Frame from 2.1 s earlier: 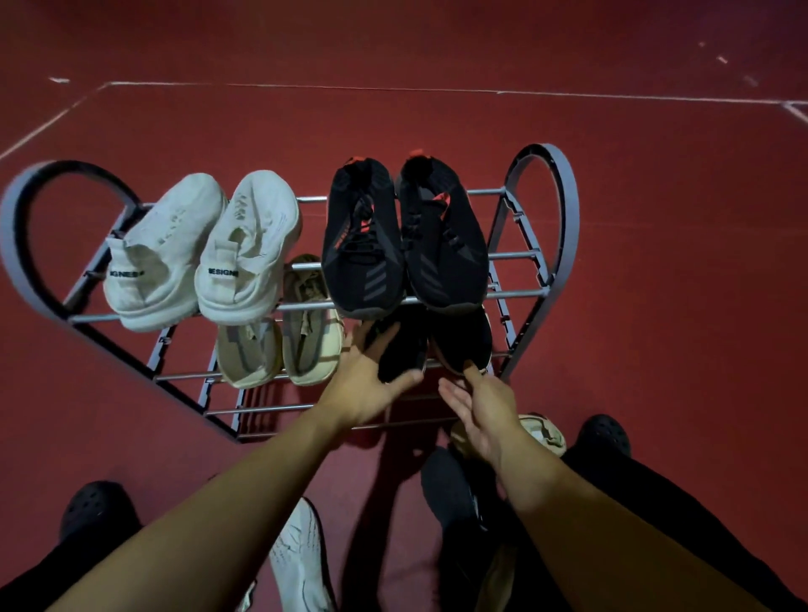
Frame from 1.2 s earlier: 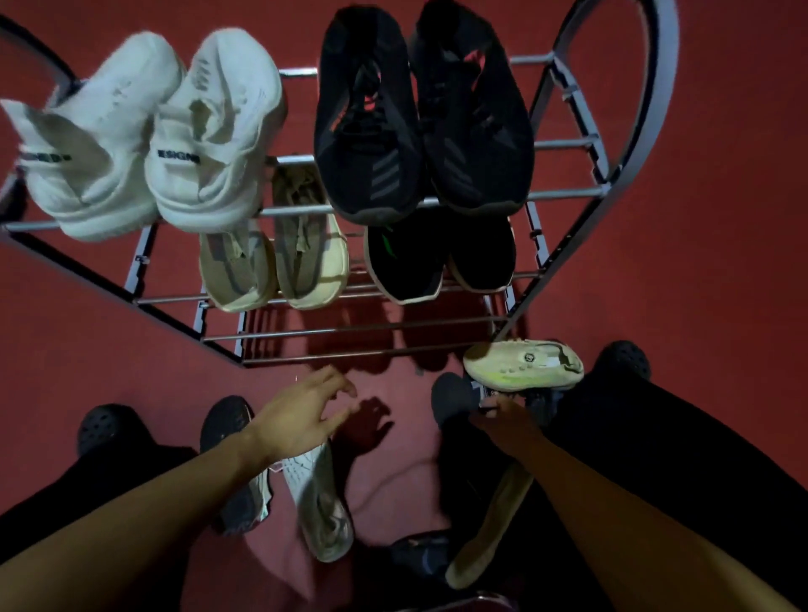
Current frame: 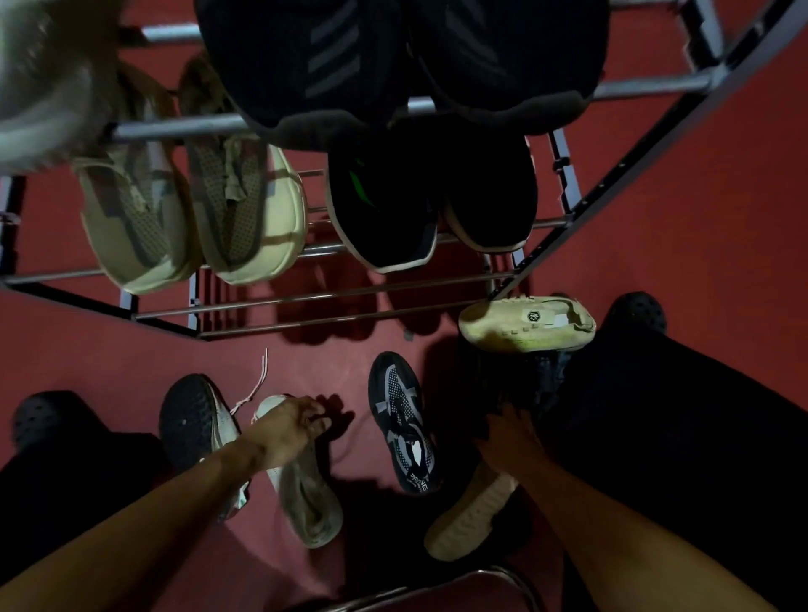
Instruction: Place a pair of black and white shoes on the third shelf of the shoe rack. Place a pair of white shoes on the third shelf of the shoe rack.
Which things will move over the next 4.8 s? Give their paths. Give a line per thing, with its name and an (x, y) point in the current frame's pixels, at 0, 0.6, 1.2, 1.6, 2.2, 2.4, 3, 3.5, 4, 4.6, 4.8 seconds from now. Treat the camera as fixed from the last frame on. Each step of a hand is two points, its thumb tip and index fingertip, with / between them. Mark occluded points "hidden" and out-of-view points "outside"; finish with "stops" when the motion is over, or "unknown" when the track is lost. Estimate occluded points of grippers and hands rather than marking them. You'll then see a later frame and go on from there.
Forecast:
black and white patterned shoe: (404, 423) (400, 414) (347, 439) (311, 477) (234, 431) (209, 390) (225, 308) (227, 306) (223, 298) stops
black and white patterned shoe: (499, 391) (473, 394) (429, 416) (408, 444) (348, 430) (321, 377) (308, 292) (310, 294) (313, 283) stops
white lace-up shoe: (202, 442) (202, 442) (202, 442) (202, 442) (202, 442) (202, 442) (202, 442) (202, 442) (204, 449) (231, 443) (226, 443)
left hand: (321, 421)/(325, 418) (424, 508)/(428, 477) (317, 488)/(334, 454) (301, 476)/(293, 455) (212, 563)/(201, 511) (196, 514)/(179, 471) (210, 348)/(205, 313) (207, 339)/(175, 285) (197, 440)/(176, 436) (206, 446)/(188, 425) (197, 447)/(213, 442)
right hand: (473, 438)/(481, 427) (444, 445)/(445, 424) (420, 432)/(430, 423) (417, 440)/(431, 433) (352, 547)/(351, 487) (336, 491)/(327, 442) (313, 328)/(304, 304) (306, 325)/(313, 284) (272, 439)/(273, 409) (269, 436)/(293, 410) (256, 433)/(277, 393)

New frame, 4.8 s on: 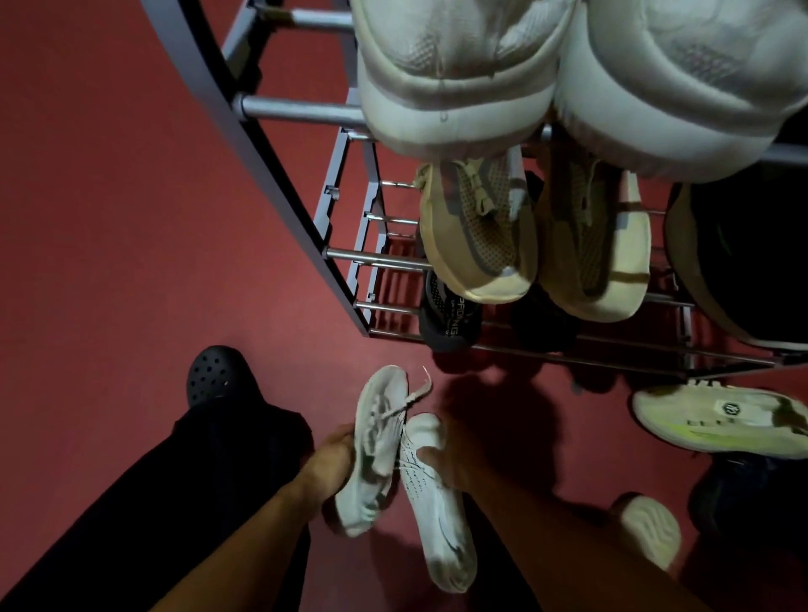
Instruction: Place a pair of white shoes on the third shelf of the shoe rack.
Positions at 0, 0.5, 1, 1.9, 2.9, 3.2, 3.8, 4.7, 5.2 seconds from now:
white lace-up shoe: (372, 449) (365, 456) (394, 464) (538, 567) (784, 505) (783, 479) (767, 479) (776, 358) (781, 366)
white lace-up shoe: (437, 501) (439, 528) (471, 533) (599, 486) (770, 537) (762, 493) (751, 467) (706, 488) (626, 473)
left hand: (362, 450)/(376, 449) (360, 419)/(356, 408) (400, 430)/(403, 429) (674, 601)/outside (727, 587)/(732, 568) (724, 552)/(710, 513) (690, 547)/(701, 523) (741, 381)/(703, 369) (684, 370)/(670, 359)
right hand: (414, 451)/(431, 413) (422, 446)/(435, 446) (470, 428)/(467, 437) (665, 570)/(654, 575) outside outside outside outside outside/(732, 579)

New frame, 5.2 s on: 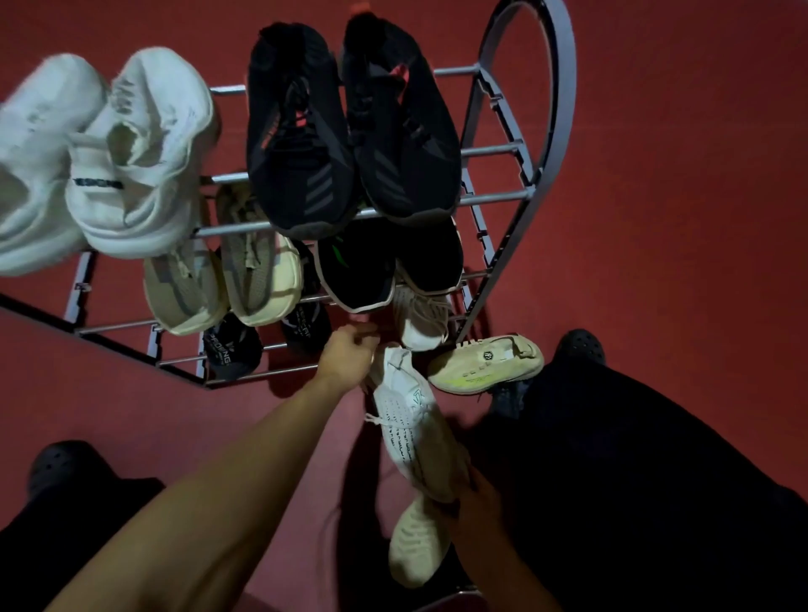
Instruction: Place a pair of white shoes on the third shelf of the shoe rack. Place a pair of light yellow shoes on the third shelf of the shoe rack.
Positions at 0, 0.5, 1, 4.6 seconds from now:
white lace-up shoe: (414, 424) (385, 365) (364, 332) (356, 316)
light yellow shoe: (486, 365) (486, 365) (486, 365) (374, 422)
light yellow shoe: (420, 536) (420, 536) (420, 536) (319, 471)
left hand: (377, 337)/(377, 333) (350, 339)/(327, 330) (369, 348)/(372, 352) (293, 544)/(314, 489)
right hand: (448, 485)/(445, 464) (409, 398)/(407, 395) (396, 337)/(388, 346) (392, 434)/(405, 448)

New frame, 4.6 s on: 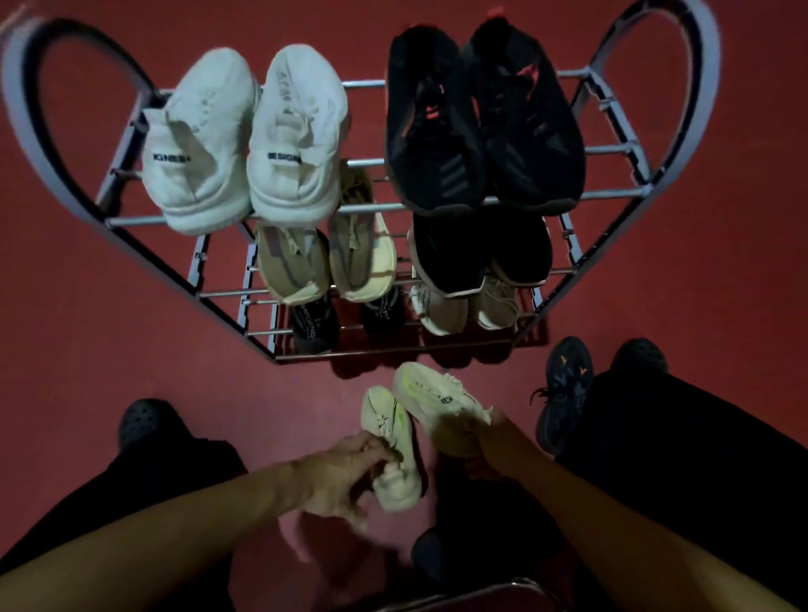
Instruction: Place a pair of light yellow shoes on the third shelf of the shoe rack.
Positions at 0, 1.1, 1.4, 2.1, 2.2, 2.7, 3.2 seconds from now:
light yellow shoe: (442, 408) (393, 442) (393, 444) (377, 403) (375, 392) (379, 359) (379, 356)
light yellow shoe: (390, 448) (350, 451) (349, 449) (322, 413) (319, 401) (328, 369) (328, 368)
left hand: (375, 510)/(393, 461) (373, 527)/(369, 482) (369, 520)/(361, 506) (336, 455)/(341, 453) (327, 447)/(327, 442) (334, 386)/(328, 362) (338, 381)/(326, 390)
right hand: (466, 419)/(475, 434) (404, 485)/(413, 481) (410, 493)/(414, 497) (394, 422)/(400, 440) (387, 419)/(391, 428) (379, 378)/(380, 374) (384, 353)/(389, 360)

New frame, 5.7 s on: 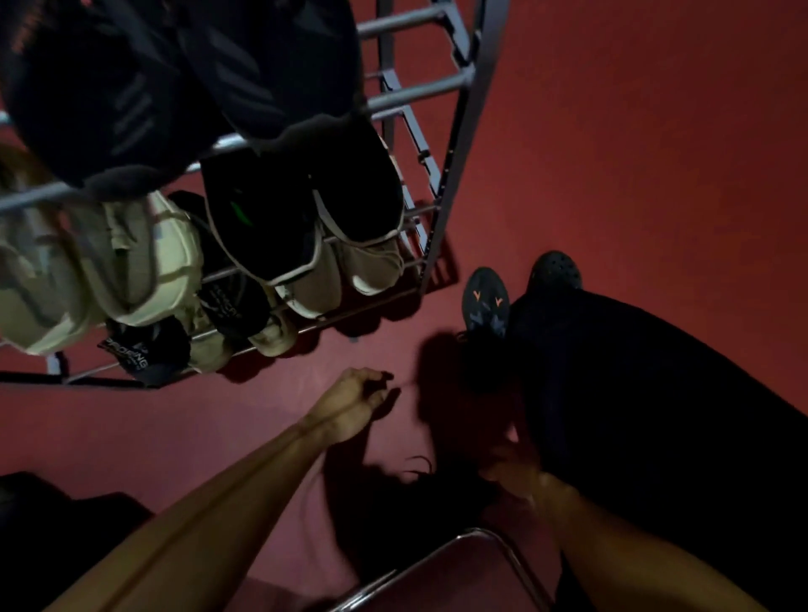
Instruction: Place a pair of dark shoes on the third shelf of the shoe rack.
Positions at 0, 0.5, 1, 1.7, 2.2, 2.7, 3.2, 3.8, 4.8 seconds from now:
dark shoe with orange marks: (429, 498) (406, 446) (383, 393) (392, 375) (394, 375) (381, 386) (356, 410) (344, 346) (345, 341)
dark shoe with orange marks: (485, 322) (485, 322) (485, 322) (485, 322) (482, 328) (456, 358) (410, 365) (394, 325) (393, 325)
left hand: (376, 396)/(378, 384) (365, 429)/(365, 416) (344, 417)/(339, 407) (416, 424)/(412, 395) (436, 429)/(428, 405) (382, 429)/(403, 420) (370, 449)/(359, 412) (340, 366)/(343, 364) (344, 338)/(348, 344)

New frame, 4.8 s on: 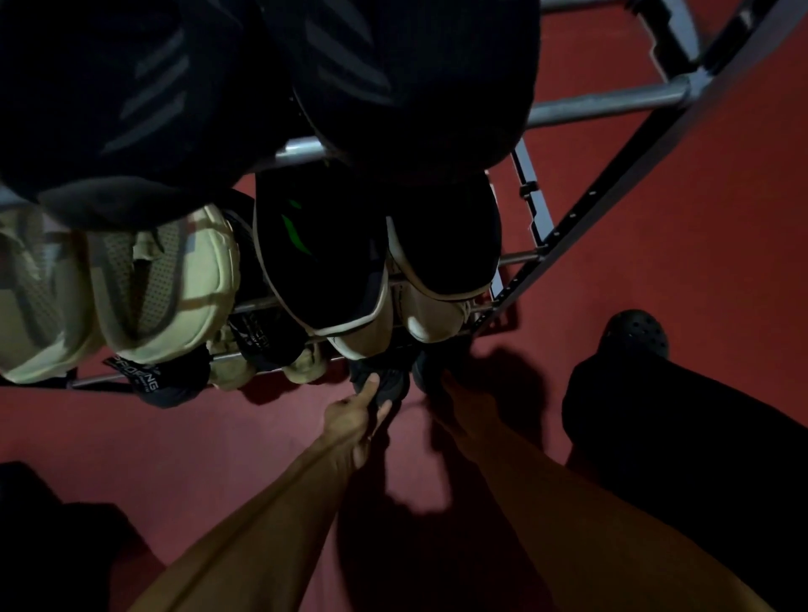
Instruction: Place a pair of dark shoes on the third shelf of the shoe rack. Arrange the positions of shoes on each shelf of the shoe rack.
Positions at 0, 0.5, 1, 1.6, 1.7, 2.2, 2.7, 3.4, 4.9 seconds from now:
dark shoe with orange marks: (383, 382) (392, 358) (385, 361) (385, 361) (385, 361) (385, 361) (385, 361) hidden hidden
dark shoe with orange marks: (438, 368) (441, 359) (450, 350) (451, 349) (451, 349) (451, 349) (451, 349) hidden hidden
black shoe with red accents: (133, 95) (133, 95) (133, 95) (133, 95) (133, 95) (133, 95) (133, 95) (270, 66) (250, 62)
black shoe with red accents: (404, 76) (404, 76) (404, 76) (404, 76) (404, 76) (404, 76) (404, 76) (397, 45) (393, 105)
left hand: (381, 377)/(384, 384) (387, 358)/(386, 351) (376, 383)/(371, 362) (343, 436)/(333, 402) (327, 449)/(322, 405) unknown
right hand: (439, 377)/(440, 374) (444, 366)/(441, 371) (431, 350)/(430, 352) (433, 389)/(432, 384) (412, 389)/(423, 365) unknown

